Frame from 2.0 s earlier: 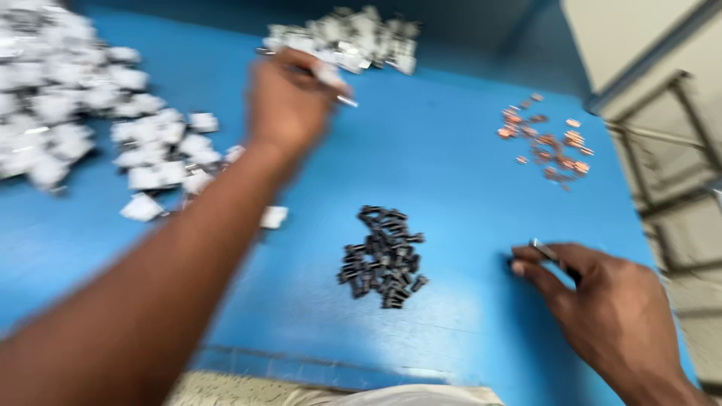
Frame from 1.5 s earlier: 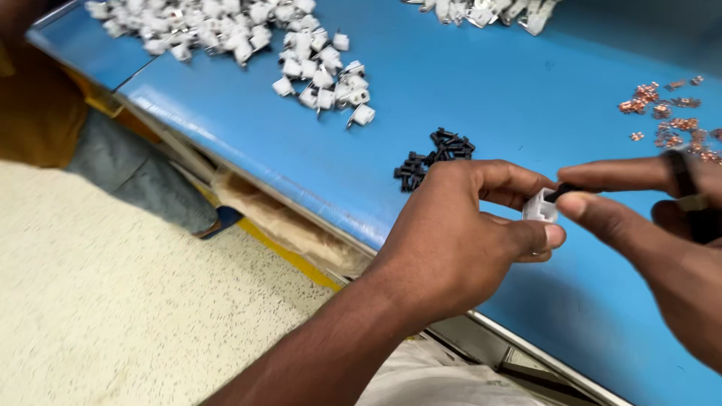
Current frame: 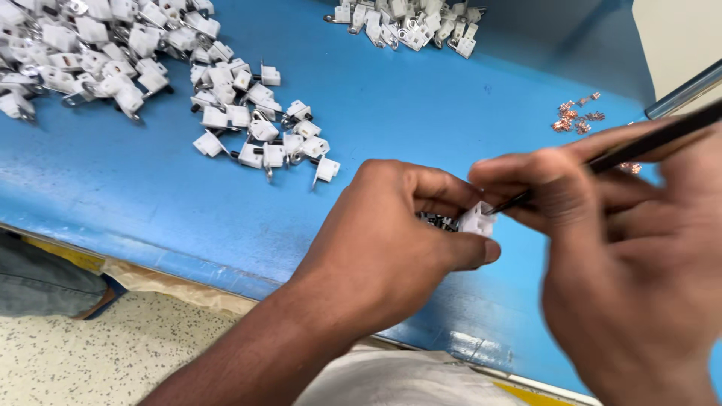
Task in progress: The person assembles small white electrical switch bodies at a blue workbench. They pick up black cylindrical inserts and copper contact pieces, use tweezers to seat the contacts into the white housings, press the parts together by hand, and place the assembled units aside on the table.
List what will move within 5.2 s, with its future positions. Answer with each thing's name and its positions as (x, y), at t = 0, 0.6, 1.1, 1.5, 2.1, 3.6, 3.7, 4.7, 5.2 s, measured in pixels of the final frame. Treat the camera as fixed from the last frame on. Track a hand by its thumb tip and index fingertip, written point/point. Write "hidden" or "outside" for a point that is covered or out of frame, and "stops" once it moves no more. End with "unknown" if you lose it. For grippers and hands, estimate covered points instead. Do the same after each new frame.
black tweezers: (609, 158) (579, 140) (566, 226) (658, 179) (604, 191) (540, 188) (534, 185) (541, 187) hidden
white switch housing: (477, 221) (354, 167) (346, 159) stops
white switch housing: hidden hidden hidden hidden hidden (384, 212) (382, 224) (386, 238) (381, 229)
left hand: (492, 249)/(486, 218) (353, 184)/(366, 161) (481, 221)/(474, 215) (564, 178)/(545, 170) (557, 191)/(532, 201) (409, 222)/(385, 209) (401, 235)/(381, 221) (400, 259)/(388, 241) (382, 238)/(383, 221)
right hand: (594, 152)/(564, 162) (556, 160)/(567, 156) (546, 231)/(548, 225) (584, 188)/(570, 169) (560, 217)/(542, 210) (523, 182)/(530, 179) (521, 179)/(528, 178) (528, 187)/(530, 189) unknown

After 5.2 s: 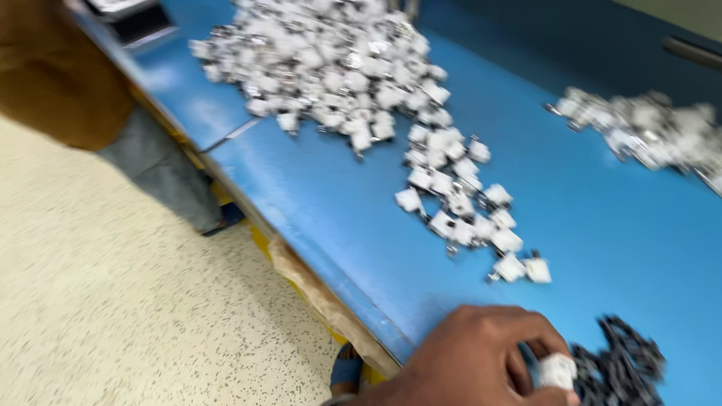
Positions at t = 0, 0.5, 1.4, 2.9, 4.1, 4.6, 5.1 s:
white switch housing: (556, 371) (533, 314) outside outside (556, 322) (547, 284) (545, 287)
left hand: (561, 389)/(557, 359) (540, 328)/(525, 299) outside outside (519, 318)/(548, 302) (529, 324)/(557, 298) (549, 317)/(564, 277)

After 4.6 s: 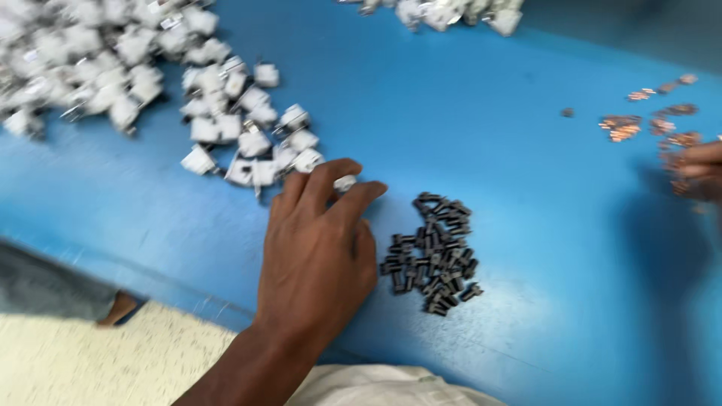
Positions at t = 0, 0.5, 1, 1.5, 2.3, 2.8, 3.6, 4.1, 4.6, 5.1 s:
black tweezers: (628, 126) (602, 107) (598, 133) (594, 165) (630, 171) (626, 171) (621, 171) (622, 174) (652, 148) (675, 254)
pile of black inserts: (433, 254) (433, 254) (433, 254) (433, 254) (433, 254) (434, 257) (523, 272) (513, 295) stops
left hand: (358, 226)/(374, 190) (382, 210)/(382, 167) (361, 191)/(371, 161) (350, 189)/(358, 160) (355, 201)/(379, 163) (447, 274)/(457, 230) (545, 294)/(532, 207) (460, 215)/(462, 193) (475, 214)/(476, 213) (564, 220)/(558, 218)
right hand: (639, 167)/(638, 154) (565, 122)/(580, 124) (547, 148)/(564, 144) (567, 180)/(575, 172) (583, 178)/(591, 176) unknown

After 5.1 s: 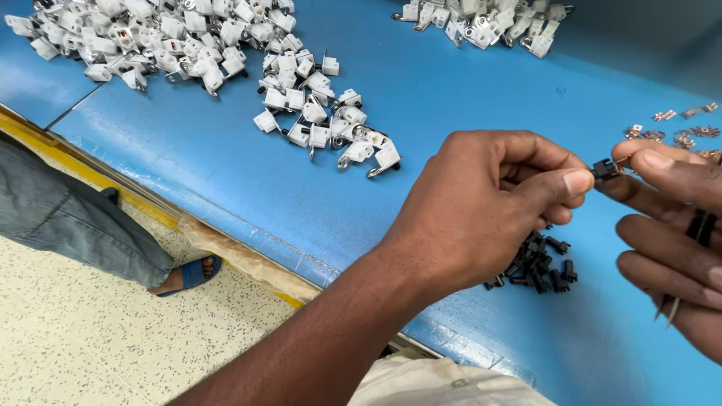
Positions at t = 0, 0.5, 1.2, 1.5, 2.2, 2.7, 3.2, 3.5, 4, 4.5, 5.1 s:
black tweezers: (694, 242) (711, 216) (678, 240) (667, 249) (668, 216) (669, 188) (663, 127) (627, 154) (683, 123) (710, 190) (716, 234)
white switch housing: hidden hidden hidden (554, 50) (563, 169) (506, 173) (537, 166) (539, 177) (460, 137) (423, 142) (423, 142)
black cylindrical insert: (604, 169) (626, 187) (633, 222) (610, 234) (620, 137) hidden hidden hidden hidden hidden hidden
black cylindrical insert: (525, 173) (525, 173) (525, 173) (525, 173) (525, 173) (525, 173) (525, 173) (525, 173) (525, 173) (537, 184) (558, 202)
copper contact piece: (620, 164) (641, 186) hidden hidden hidden hidden hidden hidden hidden hidden hidden
left hand: (584, 176)/(579, 187) (595, 185)/(598, 200) (552, 127)/(557, 111) (552, 62)/(552, 43) (584, 183)/(571, 175) (542, 182)/(528, 175) (553, 196)/(541, 184) (543, 211)/(537, 197) (438, 151)/(453, 131) (518, 190)/(533, 178) (526, 208)/(529, 215)
right hand: (655, 167)/(628, 168) (660, 187)/(632, 190) (619, 226)/(623, 215) (631, 255)/(636, 247) (640, 152)/(643, 152) (610, 179)/(612, 184) outside/(668, 89) (694, 104)/(616, 129) (641, 141)/(653, 135) (643, 196)/(649, 195) (645, 231)/(654, 215)

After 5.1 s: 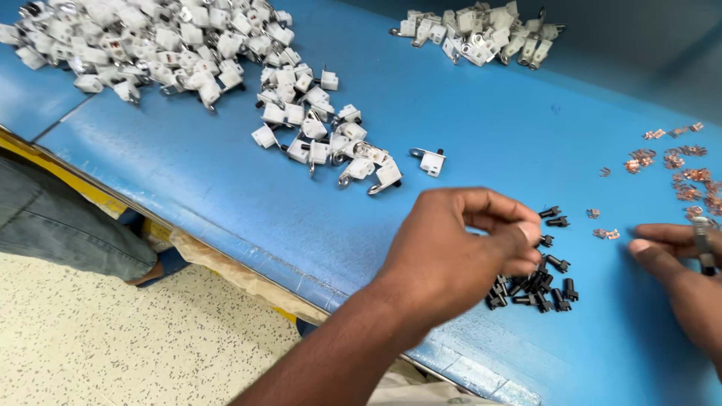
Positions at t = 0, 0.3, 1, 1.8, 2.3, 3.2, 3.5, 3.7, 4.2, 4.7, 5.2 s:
black tweezers: (705, 248) (687, 232) (699, 270) (715, 320) outside (658, 268) outside (704, 129) (698, 160) (644, 234) (654, 263)
white switch housing: hidden hidden hidden (458, 57) (484, 55) (564, 174) (603, 173) (633, 167) (573, 192) (435, 194) (430, 181)
black cylindrical insert: (563, 223) (579, 236) (581, 217) hidden hidden hidden hidden hidden hidden hidden hidden
copper contact piece: (600, 233) (600, 233) (600, 233) (600, 233) (600, 233) (600, 233) (600, 233) (600, 233) (600, 233) (597, 246) (594, 255)
left hand: (532, 228)/(534, 234) (551, 229)/(555, 233) (556, 199)/(563, 212) (474, 73)/(453, 54) (481, 76)/(474, 60) (575, 189)/(564, 167) (594, 197)/(583, 168) (620, 196)/(613, 162) (550, 210)/(554, 192) (437, 208)/(431, 183) (535, 205)/(536, 187)
right hand: (637, 244)/(645, 229) (621, 231)/(624, 226) (591, 201)/(586, 201) (621, 320)/(635, 324) (641, 287)/(654, 292) (619, 228)/(613, 229) (692, 108)/(672, 120) (685, 89)/(665, 101) (632, 171)/(627, 168) (597, 245)/(609, 238) (598, 265)/(611, 263)

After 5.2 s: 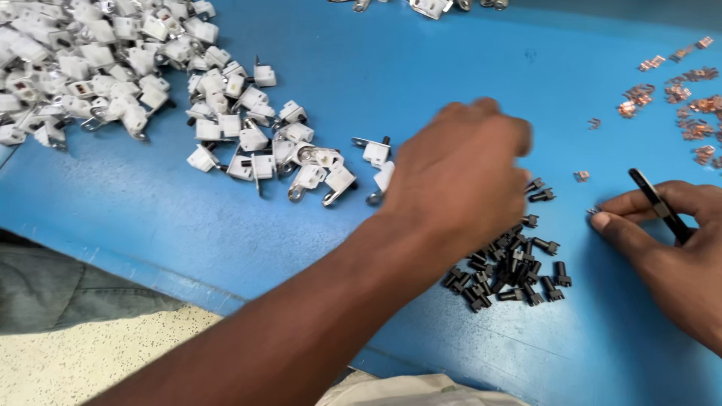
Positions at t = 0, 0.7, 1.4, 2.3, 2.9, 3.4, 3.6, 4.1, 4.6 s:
black tweezers: (662, 208) (666, 184) (616, 196) hidden hidden hidden (712, 263) (719, 277) hidden
white switch housing: hidden hidden hidden hidden hidden hidden hidden (461, 14) (529, 164)
black cylindrical insert: (534, 185) (556, 174) (543, 159) (573, 204) (593, 213) hidden hidden hidden (654, 67)
copper contact piece: (592, 212) (601, 207) (553, 166) hidden hidden hidden hidden hidden hidden
left hand: (512, 177)/(511, 155) (561, 190)/(564, 152) (532, 202)/(512, 135) (535, 263)/(504, 217) (535, 247)/(526, 232) (506, 169)/(501, 164) (441, 36)/(440, 22) (473, 27)/(454, 5) (544, 190)/(529, 170)
right hand: (599, 220)/(615, 213) (606, 204)/(613, 192) (589, 135)/(557, 152) (601, 188)/(566, 202) (606, 204)/(587, 207) (659, 223)/(664, 220) (657, 246)/(664, 245) (653, 244)/(667, 241) (636, 112)/(632, 114)

